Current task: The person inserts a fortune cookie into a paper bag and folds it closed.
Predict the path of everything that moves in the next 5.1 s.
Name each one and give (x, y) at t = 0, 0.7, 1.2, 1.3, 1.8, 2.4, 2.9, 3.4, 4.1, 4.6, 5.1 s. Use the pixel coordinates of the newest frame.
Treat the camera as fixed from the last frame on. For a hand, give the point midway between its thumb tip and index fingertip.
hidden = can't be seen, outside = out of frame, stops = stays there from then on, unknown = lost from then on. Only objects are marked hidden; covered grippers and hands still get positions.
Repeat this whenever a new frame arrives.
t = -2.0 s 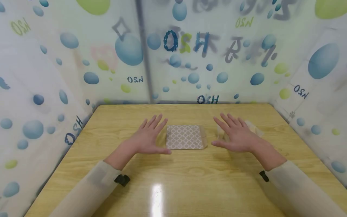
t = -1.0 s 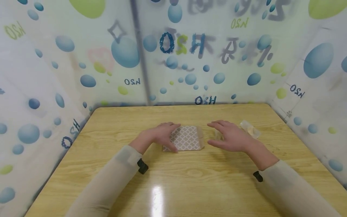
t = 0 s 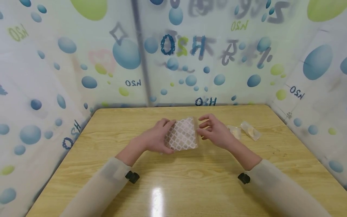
wrapped fortune cookie: (250, 131) (250, 131) (250, 131) (250, 131) (250, 131) (250, 131) (250, 131) (250, 131) (250, 131) (249, 131) (246, 123)
right hand: (195, 125) (190, 123) (190, 125) (191, 125) (190, 128) (186, 130) (185, 134) (194, 128) (248, 124) (246, 130) (240, 121)

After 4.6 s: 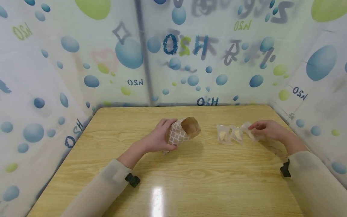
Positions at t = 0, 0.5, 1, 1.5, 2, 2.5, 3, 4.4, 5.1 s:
wrapped fortune cookie: (251, 131) (249, 124) (219, 123) (200, 128) (199, 130) (197, 130) (196, 130) (191, 130) (190, 130)
right hand: (248, 131) (242, 121) (216, 121) (200, 123) (198, 127) (196, 127) (199, 125) (233, 131) (233, 134)

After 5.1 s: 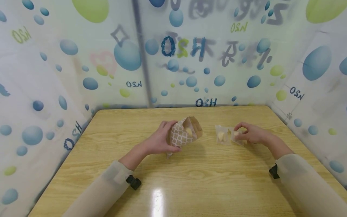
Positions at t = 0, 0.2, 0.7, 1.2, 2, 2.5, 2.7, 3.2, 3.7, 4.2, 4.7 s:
wrapped fortune cookie: (237, 136) (237, 136) (235, 125) (213, 123) (197, 126) (191, 128) (190, 127) (190, 127) (190, 128) hidden hidden
right hand: (232, 134) (233, 135) (229, 124) (210, 121) (196, 124) (194, 126) (193, 129) (192, 127) (191, 130) (206, 120) (217, 132)

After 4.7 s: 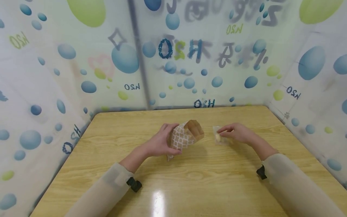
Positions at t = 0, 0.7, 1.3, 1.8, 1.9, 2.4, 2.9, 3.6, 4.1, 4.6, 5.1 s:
wrapped fortune cookie: (220, 136) (220, 135) (209, 128) (198, 130) (198, 130) (193, 131) (192, 130) (191, 133) hidden hidden hidden
right hand: (216, 133) (215, 132) (206, 124) (196, 126) (196, 126) (189, 131) (197, 125) (192, 130) (189, 133) (189, 133) (194, 125)

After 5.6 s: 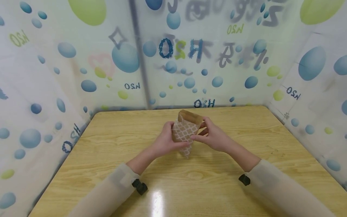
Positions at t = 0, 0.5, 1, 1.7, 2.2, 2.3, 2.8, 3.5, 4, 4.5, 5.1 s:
patterned brown paper bag: (187, 133) (188, 134) (188, 136) (188, 137) (188, 137) (188, 137) (189, 138) (188, 139) (188, 139) (188, 138) (189, 143)

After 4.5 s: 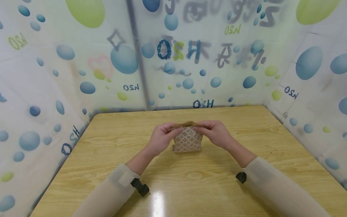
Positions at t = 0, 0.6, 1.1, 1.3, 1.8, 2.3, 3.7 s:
patterned brown paper bag: (188, 139) (188, 144) (189, 147) stops

